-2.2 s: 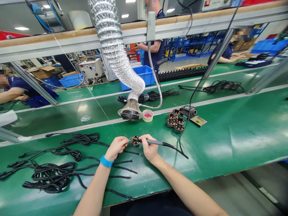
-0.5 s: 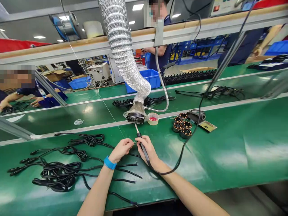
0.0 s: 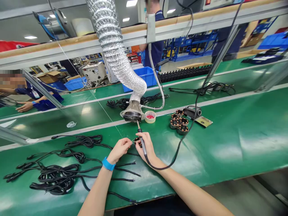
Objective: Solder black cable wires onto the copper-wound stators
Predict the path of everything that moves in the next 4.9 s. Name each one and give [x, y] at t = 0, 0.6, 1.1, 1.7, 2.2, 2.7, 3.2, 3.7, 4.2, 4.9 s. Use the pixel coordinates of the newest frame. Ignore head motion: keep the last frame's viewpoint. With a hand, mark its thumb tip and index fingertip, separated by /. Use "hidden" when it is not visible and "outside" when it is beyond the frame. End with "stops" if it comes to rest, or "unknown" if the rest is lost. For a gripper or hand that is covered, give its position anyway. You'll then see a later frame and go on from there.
grey soldering iron: [142, 142] [158, 146] [155, 146] [158, 142] [159, 143] [159, 143] [141, 144] [139, 144] [139, 144] [141, 141]
copper-wound stator: [138, 142] [139, 143] [139, 143] [139, 143] [139, 143] [139, 143] [137, 142] [136, 142] [135, 141] [139, 136]
loose pile of black cables: [58, 178] [58, 178] [58, 178] [58, 178] [58, 178] [58, 178] [58, 178] [58, 178] [52, 176] [77, 156]
left hand: [134, 141]/[131, 145] [135, 142]/[132, 145] [135, 141]/[132, 145] [135, 141]/[132, 145] [134, 143]/[132, 146] [136, 142]/[133, 145] [133, 139]/[130, 145] [133, 136]/[133, 141] [59, 154]/[46, 156] [48, 150]/[38, 158]
right hand: [139, 143]/[136, 135] [149, 138]/[143, 142] [147, 140]/[141, 146] [152, 135]/[146, 142] [152, 135]/[146, 141] [153, 135]/[146, 141] [137, 141]/[133, 136] [136, 140]/[132, 136] [133, 142]/[132, 134] [137, 138]/[136, 131]

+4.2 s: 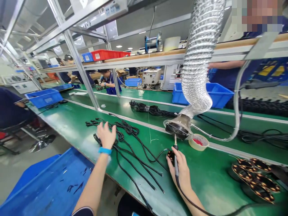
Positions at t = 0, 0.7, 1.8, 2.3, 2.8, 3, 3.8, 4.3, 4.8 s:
grey soldering iron: [176, 162] [180, 162] hidden hidden hidden [187, 164] [183, 163] [182, 162] [180, 163]
copper-wound stator: [171, 157] [177, 154] hidden hidden hidden [183, 157] [176, 155] [175, 154] [173, 155]
taped bundle of black cables: [149, 109] [149, 109] hidden hidden hidden [130, 103] [77, 121] [56, 95] [74, 123]
loose pile of black cables: [107, 138] [118, 134] hidden hidden [121, 133] stops
left hand: [115, 127]/[108, 123] [107, 121]/[101, 122] [168, 119]/[165, 118] unknown

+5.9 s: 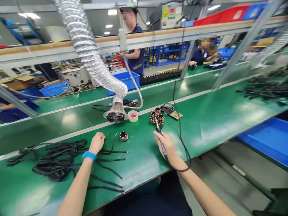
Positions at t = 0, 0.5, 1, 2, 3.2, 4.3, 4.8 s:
grey soldering iron: [162, 142] [162, 126] [139, 141] [134, 138] stops
copper-wound stator: hidden [161, 122] [135, 139] [129, 139] stops
thin silver solder wire: [85, 106] [92, 104] [81, 104] [86, 102] [83, 105] [88, 104] [85, 110]
left hand: [107, 134]/[107, 137] [125, 136]/[125, 134] [125, 138]/[126, 140] [124, 135]/[125, 140] [126, 142]/[124, 145] [124, 150]/[123, 146] [126, 139]/[125, 145]
right hand: [159, 138]/[155, 131] [161, 128]/[157, 122] [136, 141]/[131, 136] [130, 144]/[127, 135] [129, 144]/[127, 135] stops

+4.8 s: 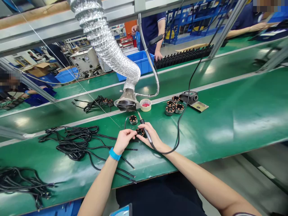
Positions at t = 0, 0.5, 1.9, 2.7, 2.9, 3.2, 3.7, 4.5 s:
grey soldering iron: [146, 131] [146, 131] [143, 133] [137, 130] [131, 130] [138, 131] [143, 128] [149, 128]
copper-wound stator: [140, 132] [140, 133] [137, 133] stops
thin silver solder wire: [92, 98] [91, 94] [86, 90] [83, 95] [99, 101] [103, 105] [87, 93] [89, 92]
left hand: [137, 131]/[136, 137] [128, 126]/[129, 131] [128, 131]/[129, 131] [128, 131]/[128, 133] [130, 136]/[129, 138] [131, 134]/[130, 138] [129, 129]/[127, 132] [128, 128]/[127, 131]
right hand: [138, 136]/[138, 128] [139, 136]/[139, 128] [136, 136]/[135, 127] [127, 131]/[127, 124] [127, 130]/[124, 124] [132, 133]/[131, 126] [138, 126]/[135, 121] [141, 125]/[137, 128]

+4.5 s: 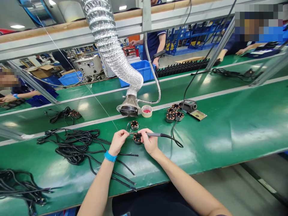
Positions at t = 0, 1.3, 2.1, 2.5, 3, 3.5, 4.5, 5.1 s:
grey soldering iron: [150, 134] [137, 136] [153, 136] [152, 137] [152, 136] [156, 135] [139, 138] [138, 139]
thin silver solder wire: [94, 97] [98, 96] [95, 98] [95, 99] [96, 99] [97, 100] [97, 100] [100, 99]
left hand: [130, 133]/[129, 136] [131, 136]/[130, 138] [131, 136]/[130, 139] [131, 136]/[130, 139] [131, 136]/[130, 139] [131, 136]/[130, 139] [131, 135]/[130, 139] [132, 139]/[131, 140]
right hand: [143, 131]/[139, 133] [133, 134]/[128, 129] [145, 131]/[140, 134] [143, 133]/[138, 137] [143, 133]/[138, 136] [147, 130]/[142, 135] [134, 135]/[130, 129] [134, 137]/[130, 131]

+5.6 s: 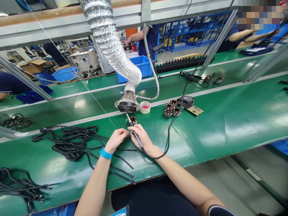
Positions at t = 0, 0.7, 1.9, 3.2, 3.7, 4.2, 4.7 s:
grey soldering iron: [136, 134] [151, 144] [155, 142] [144, 133] [143, 132] [143, 132] [141, 137]
black cable: [100, 137] [102, 137] [101, 137] [99, 140] [101, 138] [105, 134] [106, 134]
right hand: [133, 134]/[128, 128] [142, 138]/[138, 140] [146, 135]/[142, 135] [137, 136]/[136, 124] [138, 136]/[137, 125] [139, 135]/[138, 125] [137, 136]/[135, 127]

